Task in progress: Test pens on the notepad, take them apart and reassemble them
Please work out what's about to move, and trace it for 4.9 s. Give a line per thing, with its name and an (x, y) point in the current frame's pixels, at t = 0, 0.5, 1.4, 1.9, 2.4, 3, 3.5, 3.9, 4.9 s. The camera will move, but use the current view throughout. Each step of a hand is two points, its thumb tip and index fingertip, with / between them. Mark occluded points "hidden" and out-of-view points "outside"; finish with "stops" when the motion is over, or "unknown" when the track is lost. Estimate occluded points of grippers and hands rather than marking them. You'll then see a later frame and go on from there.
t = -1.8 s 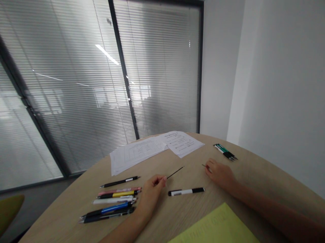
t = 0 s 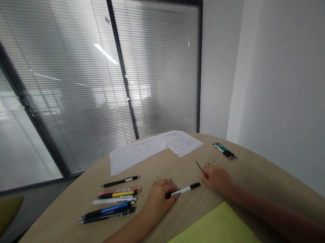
white pen barrel with black clip: (179, 192) (178, 181) (179, 177) (178, 172) (178, 173) (178, 175) (172, 176) stops
black pen grip sleeve: (195, 186) (190, 174) (196, 168) (202, 160) (198, 168) stops
left hand: (175, 195)/(179, 193) (172, 184)/(176, 189) (169, 179)/(169, 190) (167, 176)/(168, 186) (167, 177)/(168, 187) (168, 178)/(171, 182) (163, 177)/(162, 169) (162, 177)/(161, 170) (163, 175)/(160, 172)
right hand: (206, 174)/(206, 177) (203, 170)/(201, 172) (201, 169)/(198, 168) (206, 162)/(205, 161) (202, 168)/(201, 167) (200, 170)/(202, 171) (201, 170)/(202, 171) (201, 169)/(201, 170) (196, 179)/(188, 169)

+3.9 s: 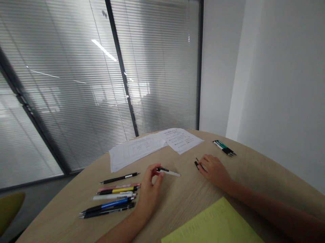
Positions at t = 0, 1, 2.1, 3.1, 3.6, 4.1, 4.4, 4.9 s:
white pen barrel with black clip: (169, 172) (170, 173) (170, 174) (173, 168) (175, 170) (177, 171) (174, 169) (175, 169)
right hand: (200, 166)/(200, 167) (195, 175)/(187, 166) (200, 170)/(196, 171) (196, 165)/(195, 165) (196, 165)/(195, 166) unknown

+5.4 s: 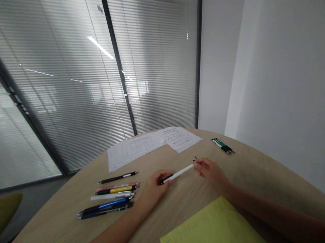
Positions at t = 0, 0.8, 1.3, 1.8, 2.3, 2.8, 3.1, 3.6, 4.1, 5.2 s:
white pen barrel with black clip: (176, 175) (169, 166) (172, 174) (174, 175) (175, 177) (175, 183) (176, 183) (167, 174) (164, 174) (163, 171)
black pen grip sleeve: hidden (196, 163) (190, 165) (191, 168) (191, 170) (188, 178) (188, 177) (178, 166) (174, 170) (172, 167)
thin ink refill: (196, 157) (196, 157) (196, 157) (196, 157) (196, 157) (196, 157) (196, 157) (196, 163) (191, 165) (190, 167)
left hand: (171, 181)/(171, 177) (167, 175)/(167, 174) (165, 180)/(169, 177) (166, 181)/(171, 179) (168, 182)/(173, 180) (173, 186)/(178, 183) (174, 187)/(179, 183) (164, 177)/(169, 172) (157, 178)/(165, 174) (155, 176)/(162, 172)

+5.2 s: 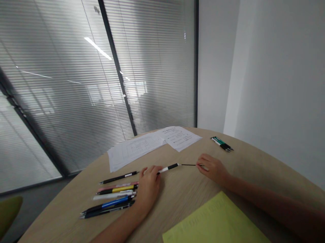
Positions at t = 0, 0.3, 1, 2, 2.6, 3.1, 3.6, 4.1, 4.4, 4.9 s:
white pen barrel with black clip: (164, 170) (170, 175) (161, 166) (162, 167) (168, 172) (172, 174) stops
black pen grip sleeve: (173, 166) (181, 173) (165, 155) (167, 157) (177, 165) (182, 171) stops
thin ink refill: (189, 165) (190, 172) hidden hidden hidden hidden hidden hidden hidden hidden
small pen spring: (204, 158) (204, 158) hidden hidden hidden (192, 167) stops
left hand: (156, 175)/(163, 171) (162, 178)/(170, 175) (162, 170)/(163, 168) (162, 171)/(163, 168) (165, 175)/(169, 173) (166, 179)/(171, 176) stops
right hand: (199, 165)/(198, 167) (196, 171)/(195, 173) (206, 157)/(202, 155) (209, 162)/(200, 156) (202, 158)/(198, 154) (195, 165)/(193, 166) (194, 167)/(193, 168) (194, 167)/(193, 168) (195, 167)/(194, 170) (196, 170)/(191, 169)

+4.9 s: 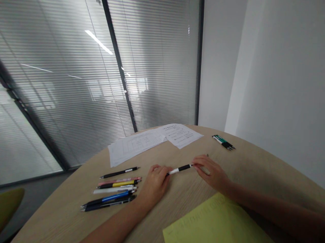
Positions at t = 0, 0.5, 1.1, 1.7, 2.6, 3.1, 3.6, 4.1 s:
white pen barrel with black clip: (174, 171) (161, 160) (171, 169) (172, 170) (175, 174) (177, 175) (177, 173) (174, 172)
black pen grip sleeve: (184, 167) (164, 149) (181, 167) (181, 167) (185, 170) (187, 171) (186, 169) (183, 168)
metal pen tip cone: (208, 155) (201, 158) (193, 162) (192, 164) (192, 167) (195, 169) (194, 166) (196, 161)
small pen spring: (193, 165) (167, 140) (189, 164) hidden hidden hidden hidden (191, 164)
left hand: (168, 175)/(173, 173) (160, 165)/(163, 162) (165, 174)/(171, 171) (166, 174)/(171, 171) (170, 177)/(175, 175) (172, 178)/(177, 176) (172, 177)/(177, 175) (169, 176)/(173, 173)
right hand: (197, 167)/(192, 166) (207, 155)/(204, 154) (194, 165)/(192, 163) (194, 166)/(191, 164) (194, 169)/(192, 169) (194, 166)/(198, 175) (194, 162)/(196, 172) (194, 165)/(191, 162)

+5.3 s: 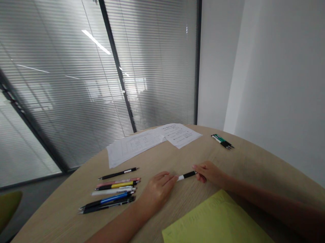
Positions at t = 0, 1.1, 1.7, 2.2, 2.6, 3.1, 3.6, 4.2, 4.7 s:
white pen barrel with black clip: (180, 178) (175, 173) stops
black pen grip sleeve: (189, 175) (184, 168) (187, 173) (185, 171) stops
metal pen tip cone: (196, 172) (191, 166) (194, 172) (193, 169) (193, 171) (193, 169) stops
left hand: (172, 184)/(179, 179) (169, 177)/(175, 175) (171, 180)/(176, 178) stops
right hand: (191, 166)/(197, 181) (191, 167)/(190, 168) (192, 169)/(197, 177) (190, 172)/(192, 170) (191, 169)/(195, 175) (190, 170)/(192, 171) (190, 169)/(191, 168) (190, 167)/(195, 175) (190, 171)/(192, 171)

